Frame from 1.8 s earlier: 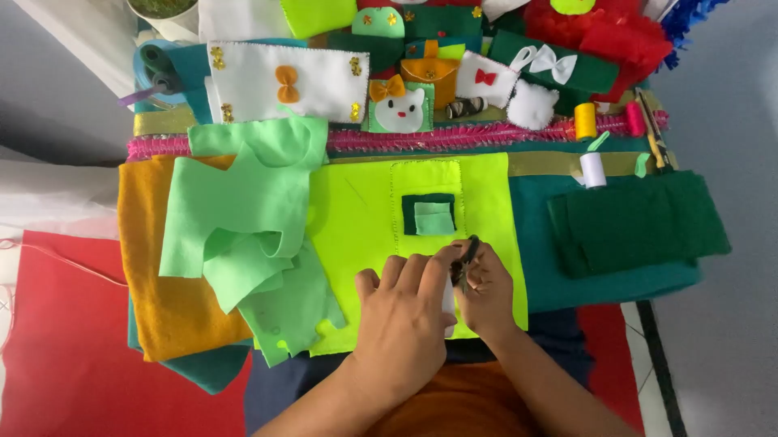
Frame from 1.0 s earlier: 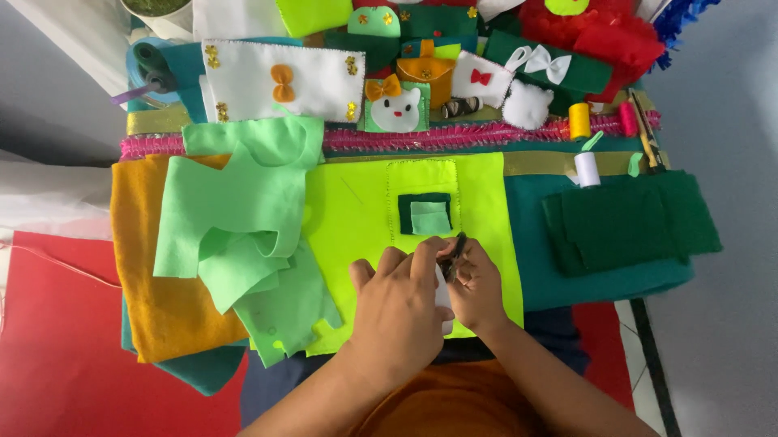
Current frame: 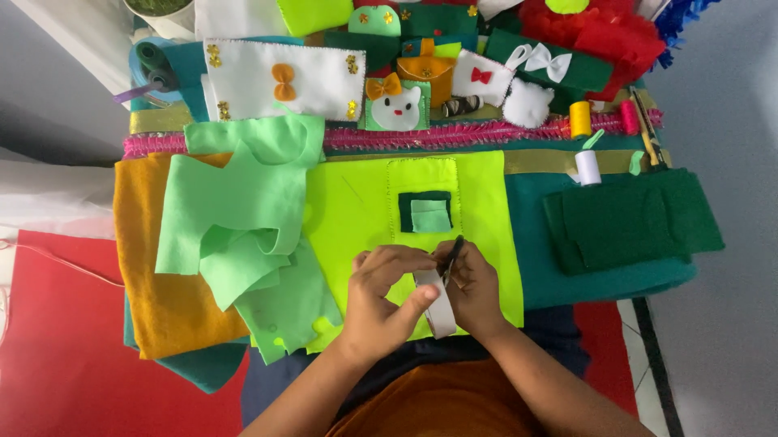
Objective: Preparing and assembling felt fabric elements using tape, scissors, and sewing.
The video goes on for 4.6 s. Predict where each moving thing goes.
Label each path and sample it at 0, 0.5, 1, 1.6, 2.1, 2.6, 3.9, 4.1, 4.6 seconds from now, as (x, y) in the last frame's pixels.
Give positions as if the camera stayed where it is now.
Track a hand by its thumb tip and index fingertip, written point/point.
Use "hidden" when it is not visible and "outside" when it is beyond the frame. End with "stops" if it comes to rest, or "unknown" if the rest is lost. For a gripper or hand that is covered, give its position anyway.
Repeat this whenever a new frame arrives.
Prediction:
roll of white double-sided tape: (433, 301) (433, 296) (432, 299) (436, 296) (434, 283) (436, 282) (442, 286) (442, 287) (401, 309)
small black-handled scissors: (452, 260) (457, 249) (484, 260) (492, 258) (510, 262) (498, 304) (496, 306) (496, 306) (493, 288)
left hand: (438, 290)/(435, 269) (425, 269)/(429, 275) (432, 269)/(432, 272) (453, 287)/(421, 222) (453, 296)/(440, 277) (443, 288)/(443, 297) (446, 293)/(443, 303) (444, 296)/(448, 293) (419, 325)/(410, 328)
right hand: (437, 269)/(438, 255) (438, 263)/(441, 246) (446, 268)/(467, 246) (455, 264)/(476, 243) (489, 270)/(486, 258) (495, 323)/(487, 329) (494, 325)/(506, 339) (490, 326)/(509, 336) (485, 320)/(501, 299)

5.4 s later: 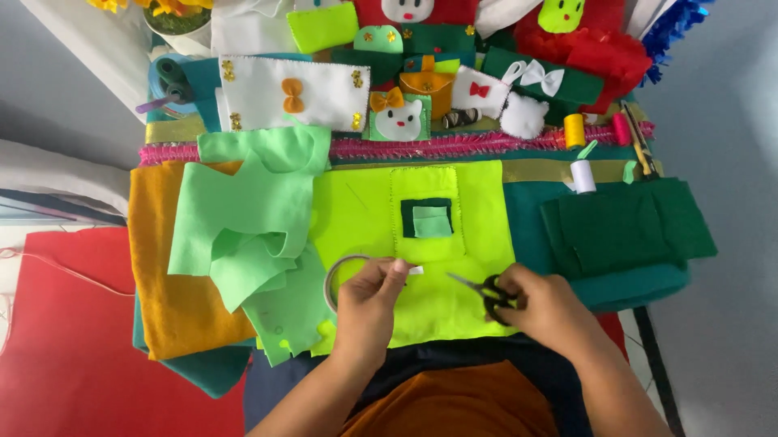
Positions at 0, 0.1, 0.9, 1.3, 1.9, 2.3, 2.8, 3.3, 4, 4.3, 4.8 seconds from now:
small black-handled scissors: (487, 293) (504, 262) (523, 234) stops
small mint-green felt pouch: (432, 222) (432, 222) (432, 222) (432, 222) (432, 222) (432, 222) (447, 223) (456, 213) (448, 193) stops
small white strip of tape: (416, 269) (422, 267) (503, 274) (515, 280) hidden hidden hidden (473, 234) hidden hidden hidden
left hand: (401, 264)/(414, 275) (381, 256)/(415, 269) (472, 352)/(501, 282) (471, 354)/(511, 289) (458, 303)/(480, 291) (437, 224)/(399, 221) (443, 230)/(426, 232) (449, 221)/(448, 218) (443, 200)/(444, 197) stops
right hand: (493, 319)/(501, 291) (510, 289)/(519, 263) (505, 299)/(507, 286) (526, 295)/(519, 280) (479, 295)/(481, 293) (529, 276)/(521, 276) (532, 267)/(522, 266) (476, 244)/(490, 211) (469, 202)/(462, 200) (460, 204)/(456, 200) (459, 202)/(460, 191)

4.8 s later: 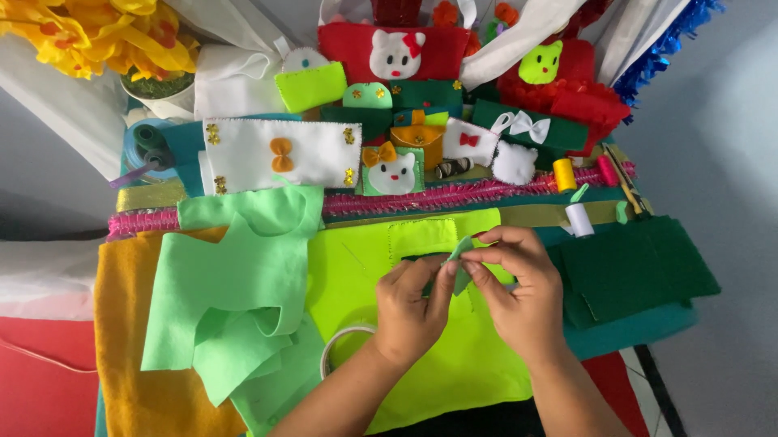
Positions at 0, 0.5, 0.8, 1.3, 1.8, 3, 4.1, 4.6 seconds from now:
small mint-green felt pouch: (459, 261) (452, 259) (452, 261) (457, 259) (465, 260) (450, 264) (529, 290) (566, 336)
left hand: (452, 267)/(456, 258) (440, 260)/(442, 257) (444, 258)/(447, 261) (447, 261)/(449, 262) (450, 265)/(456, 267) (440, 251)/(447, 259) (486, 296)/(484, 290) (497, 337)/(499, 318)
right hand: (467, 265)/(466, 253) (484, 265)/(485, 253) (467, 257)/(466, 256) (459, 257)/(461, 253) (460, 257)/(465, 254) (452, 265)/(459, 266) (498, 296)/(498, 279) (509, 327)/(515, 310)

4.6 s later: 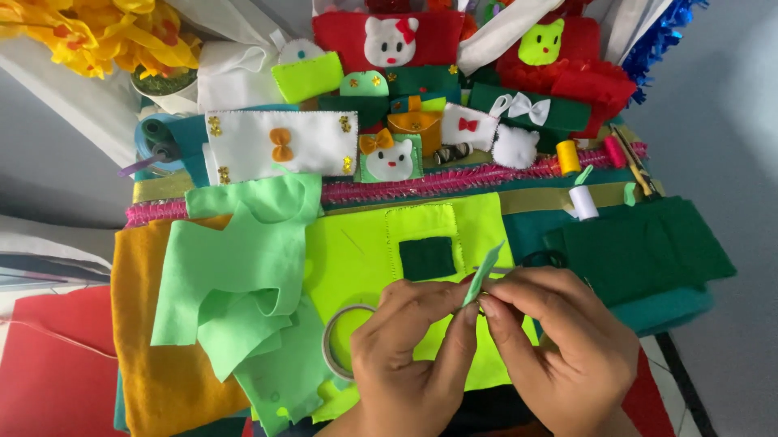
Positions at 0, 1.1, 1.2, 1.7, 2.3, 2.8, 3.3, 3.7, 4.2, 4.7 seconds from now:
left hand: (471, 307)/(473, 288) (478, 307)/(484, 300) (477, 307)/(486, 300) (475, 303)/(487, 297) (473, 301)/(485, 297) (481, 300)/(493, 296) (482, 298)/(493, 297) (487, 294)/(495, 303) stops
right hand: (488, 299)/(494, 283) (496, 308)/(496, 297) (497, 307)/(497, 299) (500, 294)/(498, 308) (498, 295)/(493, 302) (506, 291)/(500, 305) (501, 294)/(499, 299) (505, 295)/(501, 297) stops

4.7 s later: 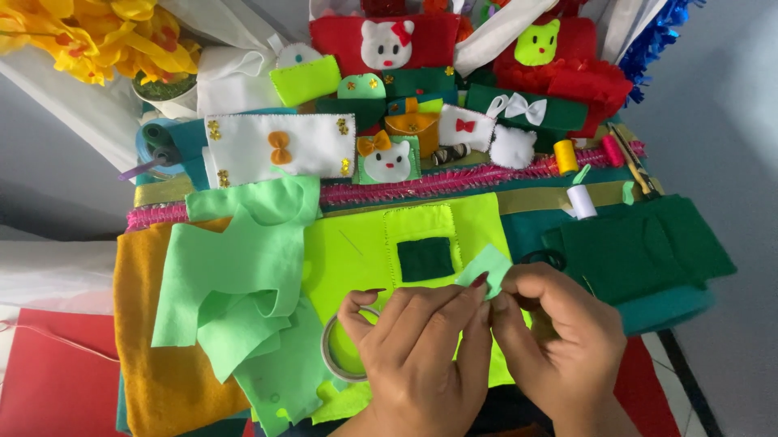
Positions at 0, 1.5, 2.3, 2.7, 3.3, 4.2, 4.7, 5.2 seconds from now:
small mint-green felt pouch: (486, 269) (489, 271) (488, 275) (486, 273) (485, 279) (483, 285) (481, 283) (478, 267)
left hand: (483, 292)/(487, 301) (478, 297)/(485, 293) (470, 301)/(478, 308) (472, 303)/(478, 300) (470, 307)/(476, 307) (473, 307)/(474, 309) (467, 305)/(472, 302) (463, 286)/(464, 287)
right hand: (500, 292)/(493, 299) (494, 292)/(489, 294) (487, 294)/(486, 299) (482, 297)/(485, 290) (474, 304)/(481, 301) (487, 298)/(482, 301) (487, 295)/(487, 300) (486, 289)/(484, 291)

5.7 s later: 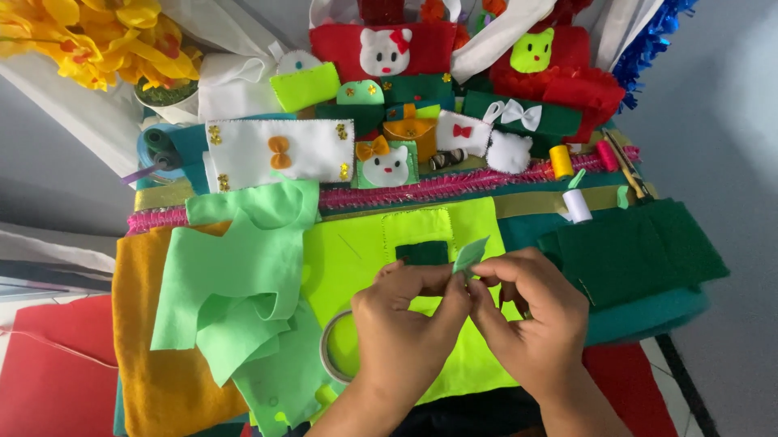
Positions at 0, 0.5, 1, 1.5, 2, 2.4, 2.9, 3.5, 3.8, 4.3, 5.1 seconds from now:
small mint-green felt pouch: (470, 257) (475, 260) (457, 261) (470, 283) (475, 306) (474, 305) (482, 304) (467, 300) (460, 293) (430, 259) (421, 265)
small white strip of tape: (475, 277) (483, 269) (509, 235) stops
left hand: (461, 281)/(464, 284) (463, 281)/(464, 283) (437, 271)/(446, 275) (451, 285)/(455, 268) (448, 301)/(459, 295) (466, 294)/(455, 272) (471, 300)/(458, 302) (459, 300)/(448, 275) (443, 288)/(438, 291) (401, 271)/(390, 248) (405, 275)/(399, 255)
right hand: (467, 284)/(474, 271) (490, 272)/(492, 274) (576, 216)/(570, 213) (486, 293)/(476, 270) (509, 303)/(486, 298) (511, 312)/(483, 302) (506, 285)/(493, 298) (477, 300)/(467, 302) (474, 293)/(466, 294) (441, 257)/(442, 250) (436, 247)/(436, 249)

